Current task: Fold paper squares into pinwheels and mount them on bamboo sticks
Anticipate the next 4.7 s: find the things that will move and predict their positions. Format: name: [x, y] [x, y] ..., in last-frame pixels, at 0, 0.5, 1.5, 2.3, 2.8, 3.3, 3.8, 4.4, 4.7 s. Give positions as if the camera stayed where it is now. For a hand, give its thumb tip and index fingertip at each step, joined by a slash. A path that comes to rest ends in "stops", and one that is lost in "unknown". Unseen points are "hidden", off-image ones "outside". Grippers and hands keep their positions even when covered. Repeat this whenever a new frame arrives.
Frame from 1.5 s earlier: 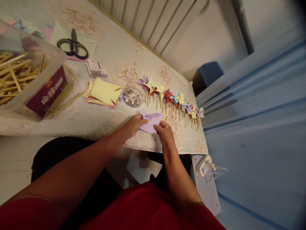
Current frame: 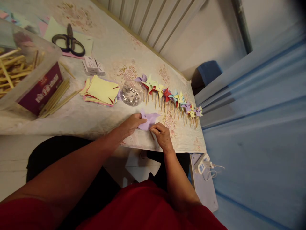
purple paper pinwheel: [148, 120] [149, 120] [149, 120] [149, 120] [149, 120] [149, 120] [150, 129] [152, 123] [149, 122]
left hand: [148, 121]/[149, 119] [148, 121]/[150, 119] [149, 122]/[150, 121] [149, 123]/[150, 121] [150, 123]/[151, 122] [150, 125]/[151, 123] [148, 131]/[150, 128] [152, 122]/[151, 122] [150, 123]/[151, 120]
right hand: [152, 128]/[150, 131] [151, 126]/[151, 128] [151, 123]/[150, 128] [150, 123]/[150, 128] [150, 122]/[151, 127] [150, 123]/[151, 127] [153, 125]/[154, 122] [153, 122]/[155, 124] [150, 120]/[151, 123]

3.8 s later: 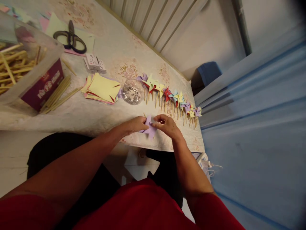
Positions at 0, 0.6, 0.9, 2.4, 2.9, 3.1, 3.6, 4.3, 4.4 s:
purple paper pinwheel: [150, 127] [152, 122] [149, 121] [148, 118] stops
left hand: [149, 129]/[150, 127] [152, 120]/[152, 120] [151, 121]/[152, 119] [148, 121]/[150, 119] stops
right hand: [153, 124]/[155, 120] [154, 120]/[155, 123] [151, 119]/[151, 122] [150, 127]/[148, 127] stops

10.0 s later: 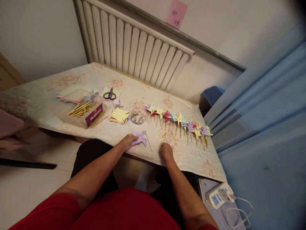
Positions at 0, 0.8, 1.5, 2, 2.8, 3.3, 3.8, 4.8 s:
purple paper pinwheel: [140, 138] [139, 137] [142, 136] [147, 135] stops
left hand: [140, 138]/[140, 136] [141, 137]/[139, 134] [142, 136]/[141, 133] [148, 135]/[148, 133] [154, 137]/[154, 134] [155, 138]/[154, 135] [153, 138]/[153, 137] [149, 139]/[147, 141]
right hand: [164, 147]/[162, 147] [164, 148]/[162, 149] [164, 149]/[162, 150] [166, 142]/[164, 144] [155, 139]/[154, 140] [155, 139]/[153, 140] [154, 139]/[153, 141] [154, 140]/[151, 144]

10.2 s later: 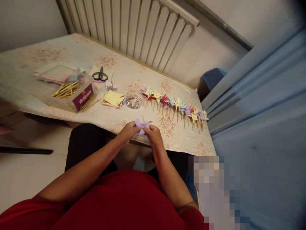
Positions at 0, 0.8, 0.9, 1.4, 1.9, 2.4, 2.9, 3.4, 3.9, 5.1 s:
purple paper pinwheel: [142, 127] [136, 125] [136, 125] [137, 117] [138, 108] [136, 108] [136, 107] [136, 108] [136, 108] [139, 111]
bamboo stick: [143, 119] [143, 119] [143, 119] [143, 119] [143, 119] [137, 113] [141, 107] [137, 102] stops
left hand: [143, 129]/[143, 126] [137, 126]/[136, 121] [137, 126]/[136, 121] unknown
right hand: [144, 128]/[143, 130] [155, 130]/[154, 132] [155, 131]/[154, 132] [154, 132]/[151, 132] [152, 130]/[150, 131] [147, 125]/[146, 126] [150, 120]/[151, 118] [150, 116]/[150, 114] [151, 115]/[151, 116] [150, 116]/[151, 120]

